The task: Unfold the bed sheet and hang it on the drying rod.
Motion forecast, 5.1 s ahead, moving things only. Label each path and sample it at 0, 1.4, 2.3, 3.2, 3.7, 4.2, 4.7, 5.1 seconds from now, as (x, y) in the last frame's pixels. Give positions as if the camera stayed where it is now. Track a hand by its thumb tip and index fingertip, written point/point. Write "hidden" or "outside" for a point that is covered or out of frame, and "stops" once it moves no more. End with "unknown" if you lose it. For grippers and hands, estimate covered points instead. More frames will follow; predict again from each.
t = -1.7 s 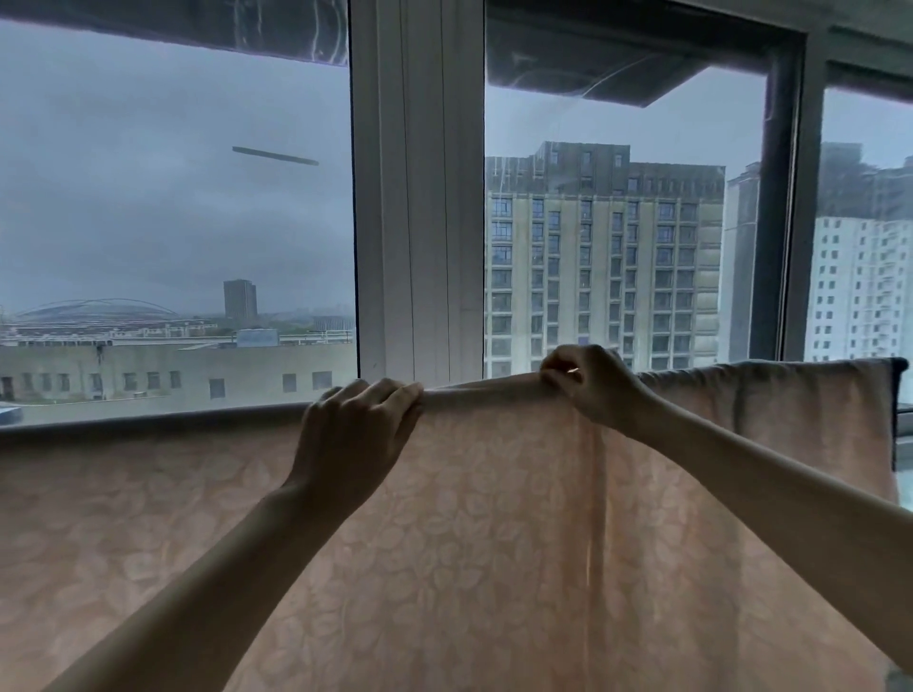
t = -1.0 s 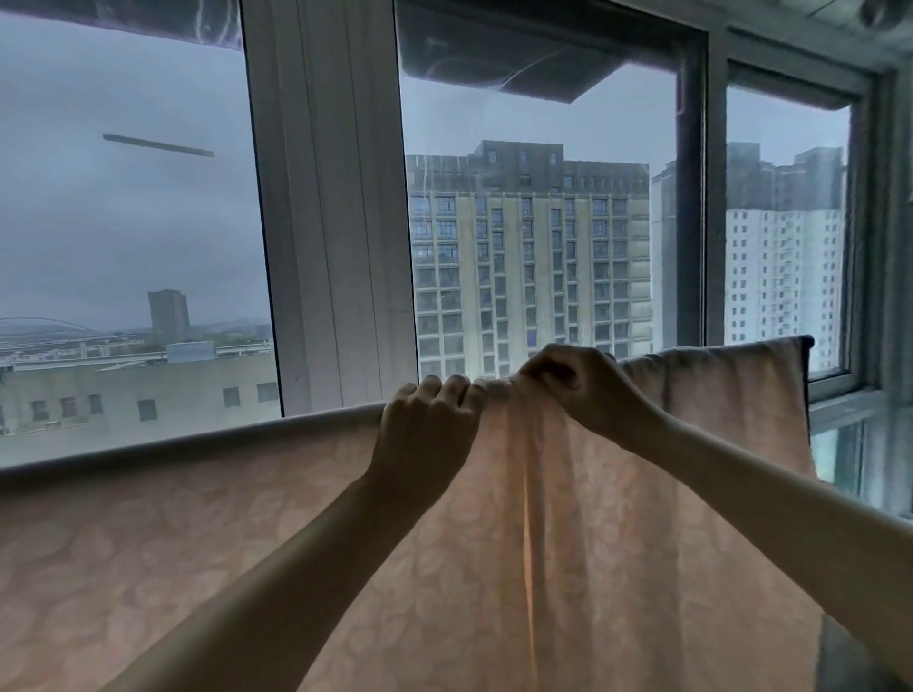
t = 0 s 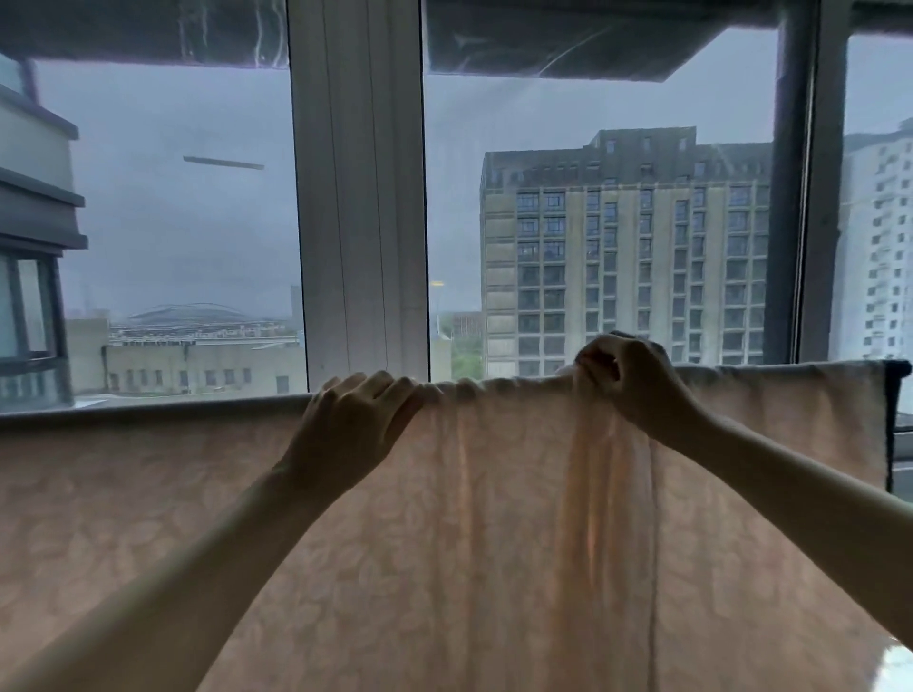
pink leaf-patterned bed sheet: (435, 542) (483, 515) (515, 516) (534, 519) (551, 519) (554, 521) (586, 509) (609, 508)
left hand: (422, 400)/(413, 393) (566, 384)/(558, 369) (568, 387)/(556, 370) (570, 390)/(555, 371) (573, 390)/(562, 370) (574, 390)/(575, 366) (686, 373)/(675, 358) (670, 377)/(661, 357)
right hand: (586, 365)/(578, 365) (592, 361)/(584, 362) (692, 338)/(697, 342) (662, 357)/(655, 356) (679, 365)/(670, 352) (687, 348)/(681, 349) (698, 354)/(691, 355) (729, 377)/(719, 364)

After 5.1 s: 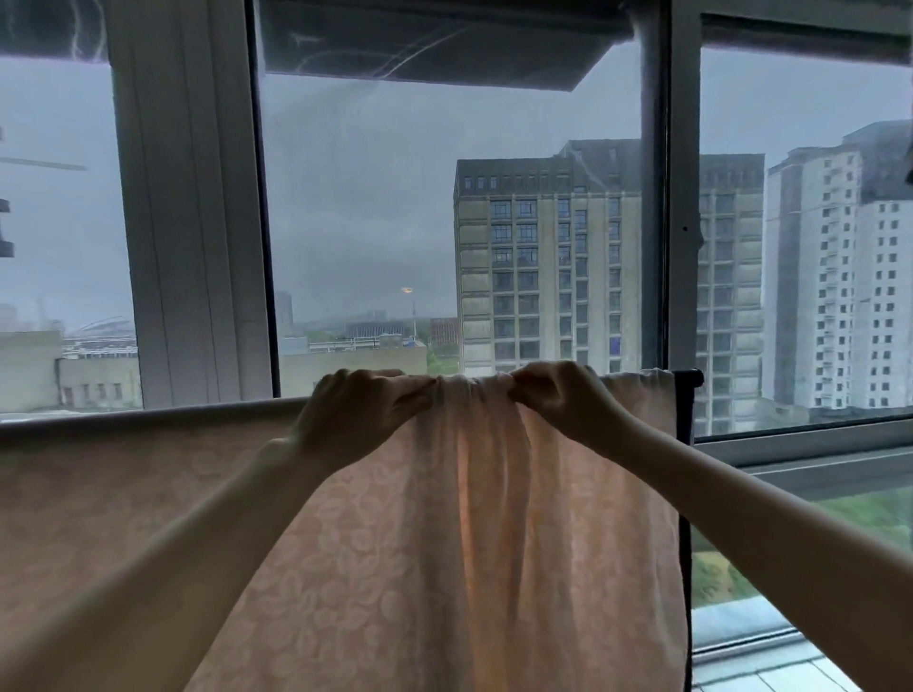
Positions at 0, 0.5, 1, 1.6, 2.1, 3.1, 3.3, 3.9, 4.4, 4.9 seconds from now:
pink leaf-patterned bed sheet: (357, 542) (357, 546) (363, 535) (381, 537) (384, 506) (447, 480) (462, 478) (475, 486) (505, 497) (550, 524)
left hand: (433, 395)/(438, 372) (420, 392)/(428, 372) (423, 394)/(427, 377) (450, 416)/(471, 381) (493, 411)/(515, 374) (596, 418)/(596, 376) (604, 412)/(597, 374) (600, 412)/(591, 374) (646, 404)/(637, 374) (653, 401)/(649, 371)
right hand: (511, 392)/(507, 379) (593, 358)/(590, 375) (491, 391)/(482, 383) (566, 366)/(563, 370) (581, 372)/(571, 372) (663, 365)/(683, 357) (650, 358)/(671, 383) (706, 335)/(690, 334) (745, 348)/(733, 346) (804, 450)/(817, 460)

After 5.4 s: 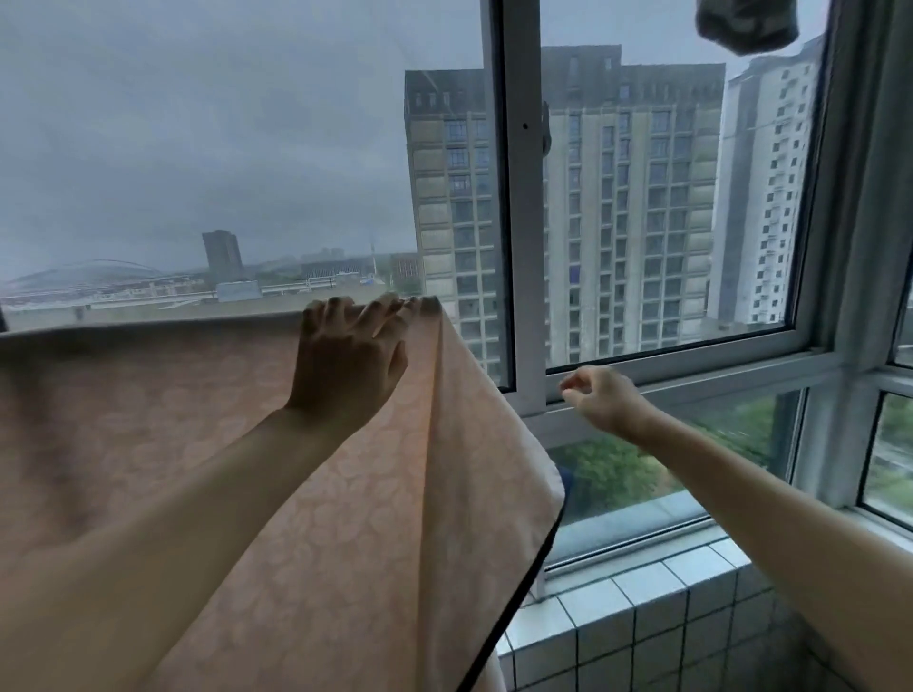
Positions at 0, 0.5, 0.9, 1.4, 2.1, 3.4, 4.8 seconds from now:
pink leaf-patterned bed sheet: (278, 507) (173, 521) (169, 506) (123, 531) outside outside outside
left hand: (396, 338)/(402, 303) (261, 333)/(261, 314) (257, 314)/(248, 322) (165, 351)/(162, 349) outside outside outside
right hand: (567, 392)/(564, 389) (415, 331)/(428, 331) (453, 278)/(442, 289) (371, 312)/(355, 307) outside outside outside

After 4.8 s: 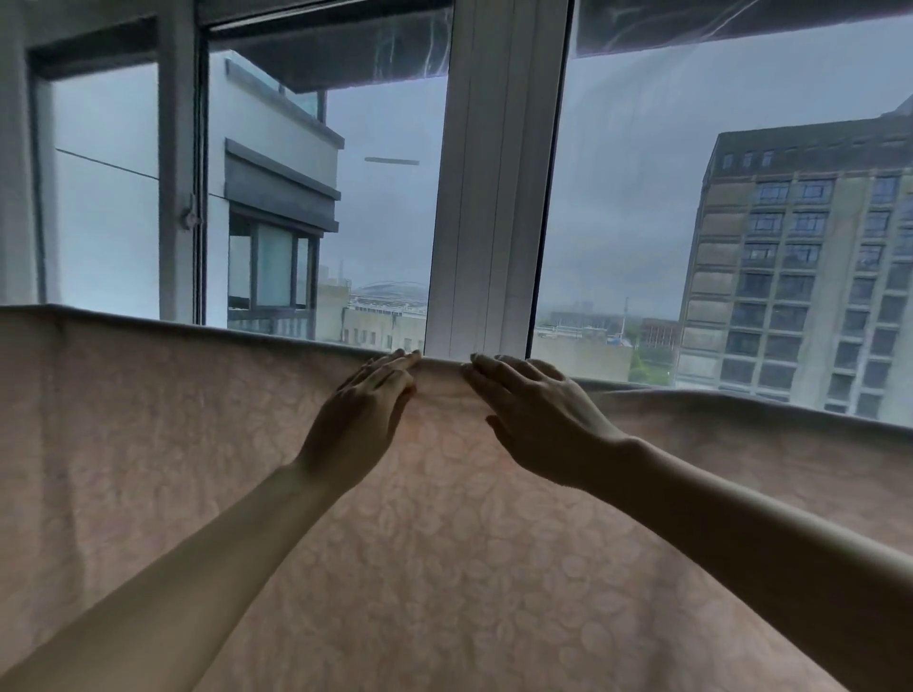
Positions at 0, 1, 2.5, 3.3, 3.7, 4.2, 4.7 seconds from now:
pink leaf-patterned bed sheet: (442, 528) (326, 483) (237, 456) (217, 443) (185, 436) (169, 434) (151, 432)
left hand: (411, 393)/(413, 394) (268, 344)/(274, 337) (228, 364)/(231, 327) (161, 363)/(176, 348) (171, 355)/(176, 340) (130, 334)/(143, 315) (111, 339)/(128, 326)
right hand: (490, 420)/(472, 368) (378, 398)/(351, 351) (299, 394)/(274, 338) (256, 389)/(226, 340) (218, 378)/(191, 335) (219, 376)/(191, 336) (198, 370)/(166, 328)

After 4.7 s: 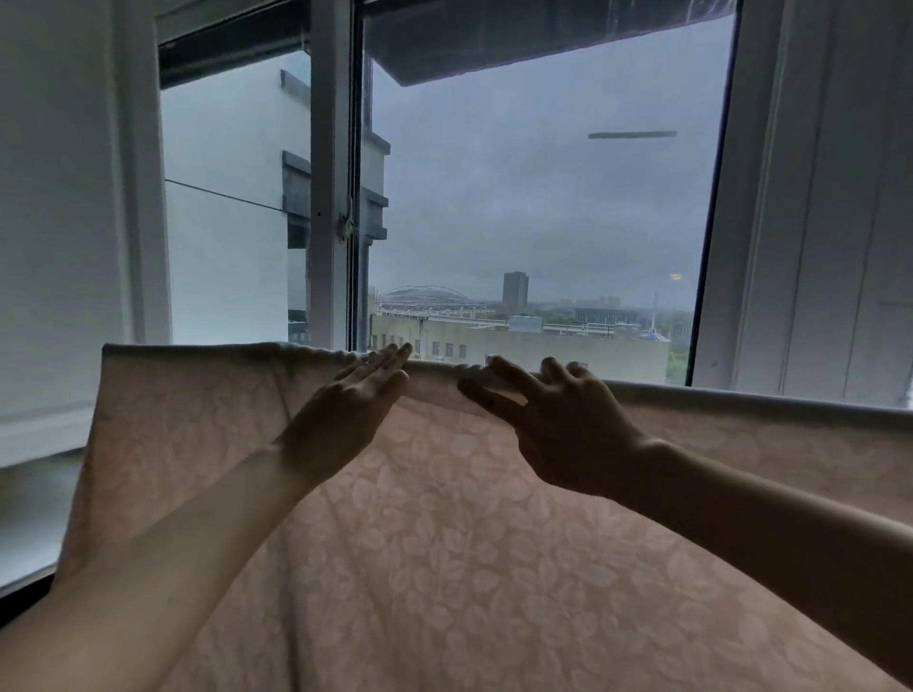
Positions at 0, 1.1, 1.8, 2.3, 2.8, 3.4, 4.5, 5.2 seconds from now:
pink leaf-patterned bed sheet: (478, 535) (431, 520) (426, 510) (412, 502) (364, 485) (328, 472) (287, 486) (290, 466)
left hand: (385, 393)/(404, 373) (315, 354)/(337, 334) (289, 395)/(298, 390) (299, 397)/(309, 383) (260, 354)/(266, 354) (201, 336)/(209, 342) (195, 379)/(199, 372) (184, 364)/(186, 347)
right hand: (520, 436)/(473, 376) (456, 414)/(403, 366) (412, 413)/(367, 358) (360, 412)/(314, 359) (340, 406)/(301, 357) (320, 399)/(284, 356) (279, 408)/(254, 367) (229, 388)/(206, 341)

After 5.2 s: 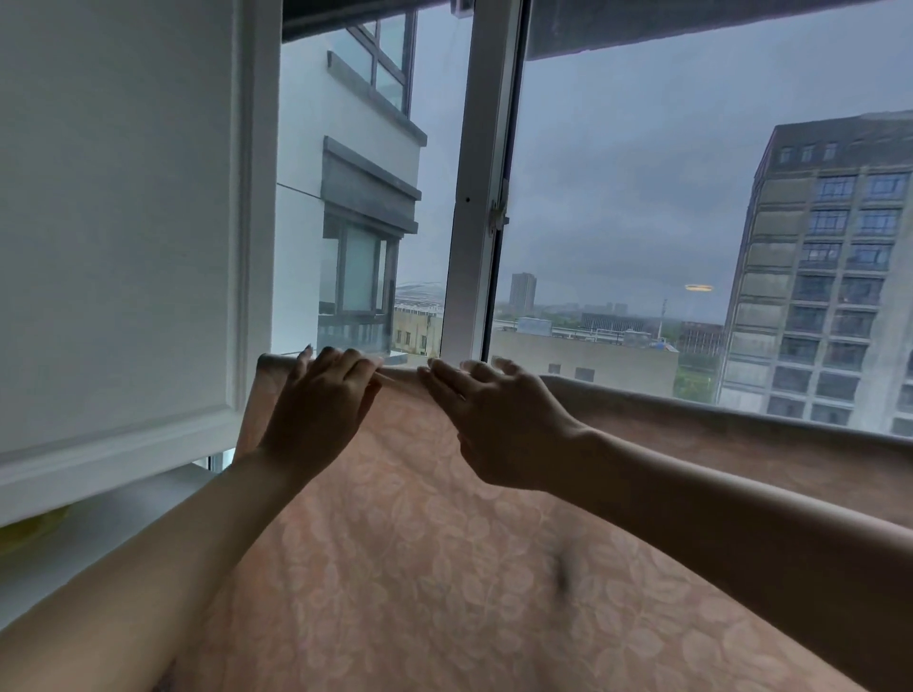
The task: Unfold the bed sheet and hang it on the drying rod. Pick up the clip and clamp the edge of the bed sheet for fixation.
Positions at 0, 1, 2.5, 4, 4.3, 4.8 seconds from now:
pink leaf-patterned bed sheet: (549, 549) (502, 535) (490, 546) outside stops
left hand: (369, 388)/(368, 364) (257, 362)/(281, 366) (269, 392)/(278, 367) (57, 571)/(76, 544) outside outside
right hand: (457, 430)/(425, 362) (378, 415)/(343, 362) (338, 351)/(353, 367) (192, 507)/(200, 500) outside/(25, 690) outside

